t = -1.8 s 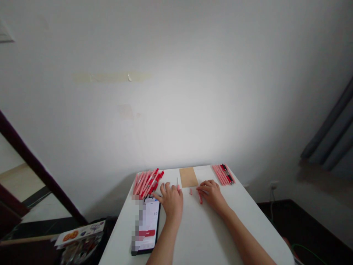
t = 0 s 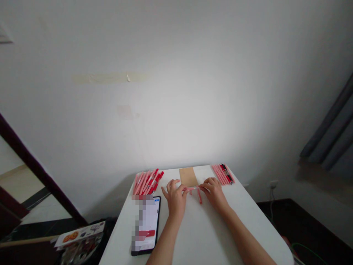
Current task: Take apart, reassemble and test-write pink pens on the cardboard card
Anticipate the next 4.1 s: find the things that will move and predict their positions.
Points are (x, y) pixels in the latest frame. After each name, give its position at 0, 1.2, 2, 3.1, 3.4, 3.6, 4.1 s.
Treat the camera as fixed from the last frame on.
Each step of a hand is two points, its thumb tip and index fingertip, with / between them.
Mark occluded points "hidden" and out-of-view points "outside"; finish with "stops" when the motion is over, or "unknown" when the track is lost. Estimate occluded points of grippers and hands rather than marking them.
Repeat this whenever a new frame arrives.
thin white ink refill: (193, 188) (197, 184) (198, 183) stops
left hand: (188, 191)/(187, 189) (183, 187)/(183, 187) (183, 186)/(181, 186) (181, 185)/(181, 185) (182, 188)/(181, 189) (187, 191)/(184, 186) (183, 191)/(182, 189)
right hand: (201, 187)/(199, 187) (207, 183)/(204, 184) stops

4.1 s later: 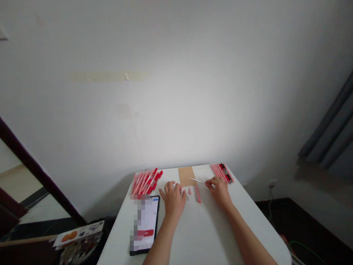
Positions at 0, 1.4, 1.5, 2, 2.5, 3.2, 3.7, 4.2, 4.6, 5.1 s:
thin white ink refill: (199, 181) (197, 182) (194, 184) (191, 188) (172, 180) (177, 185) stops
left hand: (182, 191)/(181, 189) (179, 189)/(177, 187) (181, 189)/(180, 185) (183, 191)/(184, 190) (176, 188)/(177, 189) (177, 194)/(176, 192) (179, 192)/(176, 184) (178, 198)/(174, 186) stops
right hand: (207, 184)/(205, 183) (206, 184)/(204, 184) (204, 185)/(202, 185) (201, 186)/(198, 185) (203, 185)/(200, 181) (204, 185)/(201, 182) (206, 189)/(199, 182) (206, 191)/(198, 181) (203, 188)/(197, 183) (194, 193)/(190, 191)

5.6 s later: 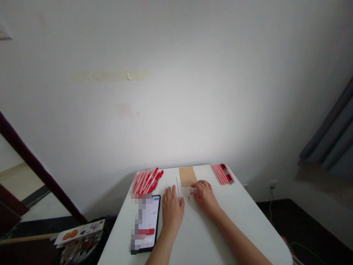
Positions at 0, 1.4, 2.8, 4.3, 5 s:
left hand: (179, 197)/(175, 187) (187, 190)/(187, 192) (188, 191)/(191, 191) (189, 191)/(190, 189) (186, 190)/(188, 189)
right hand: (196, 192)/(191, 188) (199, 186)/(197, 185) (196, 190)/(192, 187) (196, 189)/(193, 188) (202, 188)/(195, 186)

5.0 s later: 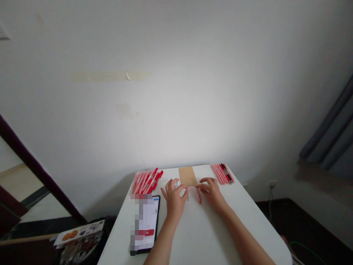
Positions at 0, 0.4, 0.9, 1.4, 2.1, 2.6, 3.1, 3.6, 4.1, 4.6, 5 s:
pink pen upper barrel with clip: (199, 196) (198, 196) (198, 190) (197, 186) (195, 188) (196, 188) (199, 183) stops
right hand: (202, 188)/(195, 186) (202, 191)/(195, 191) (200, 188)/(198, 188) (202, 185)/(199, 184) (199, 187)/(197, 186) (200, 186)/(197, 186) (201, 184)/(198, 182) stops

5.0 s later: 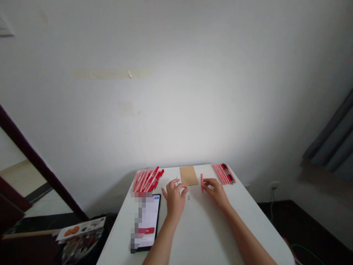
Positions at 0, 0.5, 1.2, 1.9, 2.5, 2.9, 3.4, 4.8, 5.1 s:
pink pen upper barrel with clip: (202, 183) (200, 184) (199, 189) stops
thin white ink refill: (178, 185) (178, 185) (178, 185) (178, 185) (178, 185) (178, 185) (177, 186) (189, 184) (189, 186)
small metal pen spring: (189, 197) (189, 197) (189, 197) (187, 195) hidden hidden hidden hidden (182, 187)
left hand: (185, 190)/(186, 189) (184, 190)/(186, 189) (190, 197)/(187, 196) (186, 196)/(187, 196) (176, 188)/(178, 188) (173, 184)/(173, 185) (170, 184)/(171, 185) (174, 186)/(176, 185) (178, 188)/(181, 187)
right hand: (203, 184)/(201, 182) (202, 185)/(199, 184) (200, 188)/(198, 185) (202, 187)/(200, 185) (195, 186)/(193, 185) (187, 190)/(182, 187) (181, 187)/(175, 188) (190, 183)/(186, 183) (193, 186)/(190, 186)

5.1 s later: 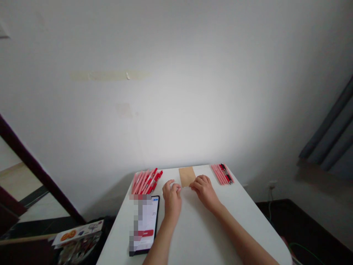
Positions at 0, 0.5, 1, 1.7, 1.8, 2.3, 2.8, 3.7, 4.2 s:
thin white ink refill: (188, 187) (190, 188) (189, 188) (189, 189) (189, 189) (191, 189) (191, 189) (195, 185) (195, 184)
left hand: (177, 189)/(181, 188) (180, 190)/(183, 190) (181, 190)/(183, 190) (185, 192)/(186, 190) (185, 191)/(186, 190) (183, 190)/(185, 189) (184, 191)/(186, 186) (174, 188)/(172, 189) (178, 186)/(177, 186)
right hand: (192, 187)/(189, 187) (193, 188)/(190, 189) (193, 189)/(190, 189) (192, 190)/(188, 190) (192, 190)/(189, 190) (195, 188)/(193, 187) (195, 188)/(193, 187) (199, 185)/(196, 185) (200, 184)/(197, 184)

